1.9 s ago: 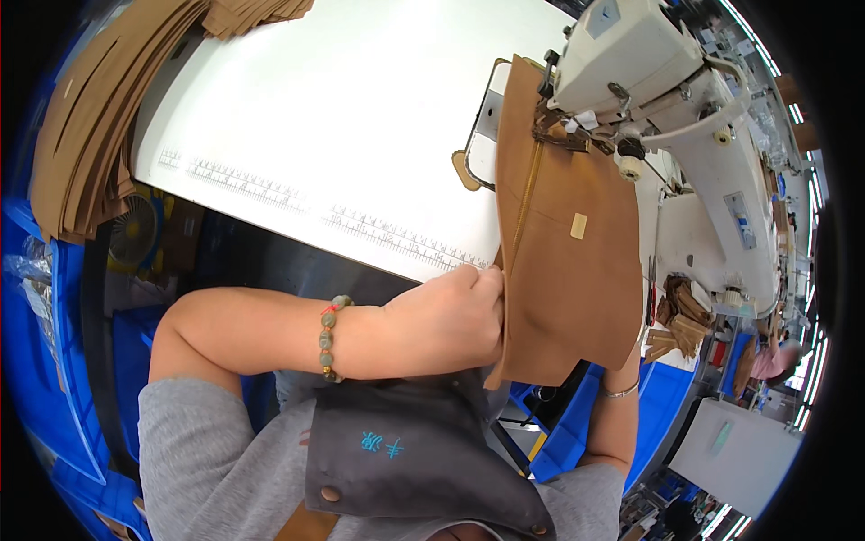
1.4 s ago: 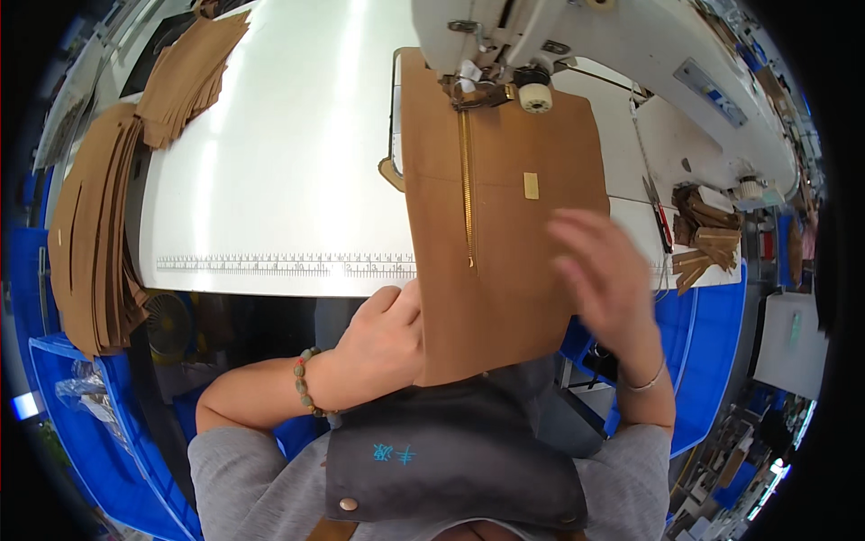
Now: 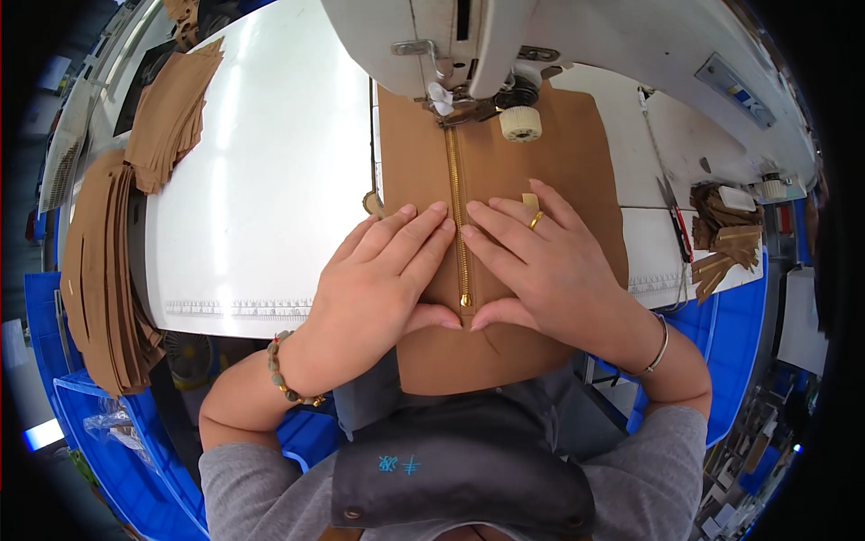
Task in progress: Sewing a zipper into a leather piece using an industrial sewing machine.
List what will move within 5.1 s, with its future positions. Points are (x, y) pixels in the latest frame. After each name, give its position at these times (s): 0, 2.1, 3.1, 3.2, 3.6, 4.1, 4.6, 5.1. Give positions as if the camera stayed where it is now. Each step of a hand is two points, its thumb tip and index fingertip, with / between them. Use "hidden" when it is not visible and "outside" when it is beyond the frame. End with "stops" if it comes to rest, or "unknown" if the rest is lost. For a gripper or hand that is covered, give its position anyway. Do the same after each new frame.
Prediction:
brown leather panel with gold zipper: (503, 216) (500, 173) (493, 126) (490, 134) (483, 129) (483, 134) (483, 134) (484, 126)
left hand: (445, 322)/(446, 224) (443, 264)/(444, 195) (444, 203)/(438, 147) (446, 212)/(441, 152) (448, 227)/(442, 160) (449, 208)/(441, 138) (449, 202)/(442, 134) (449, 196)/(436, 138)
right hand: (481, 326)/(475, 231) (480, 262)/(471, 198) (473, 201)/(463, 136) (475, 200)/(466, 135) (472, 214)/(466, 155) (471, 198)/(466, 142) (471, 194)/(464, 138) (470, 186)/(464, 135)

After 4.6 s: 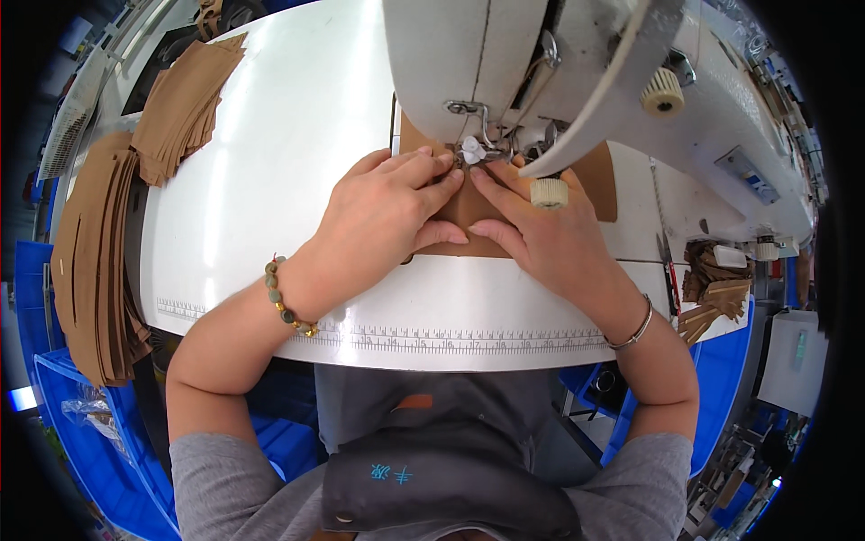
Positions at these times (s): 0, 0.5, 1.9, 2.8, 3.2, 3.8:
brown leather panel with gold zipper: (497, 176) (499, 168) (537, 235) (538, 237) (536, 234) (536, 229)
left hand: (457, 240)/(458, 172) (457, 234)/(451, 173) (455, 268)/(450, 185) (460, 261)/(453, 182) (463, 252)/(450, 176) (461, 246)/(448, 170)

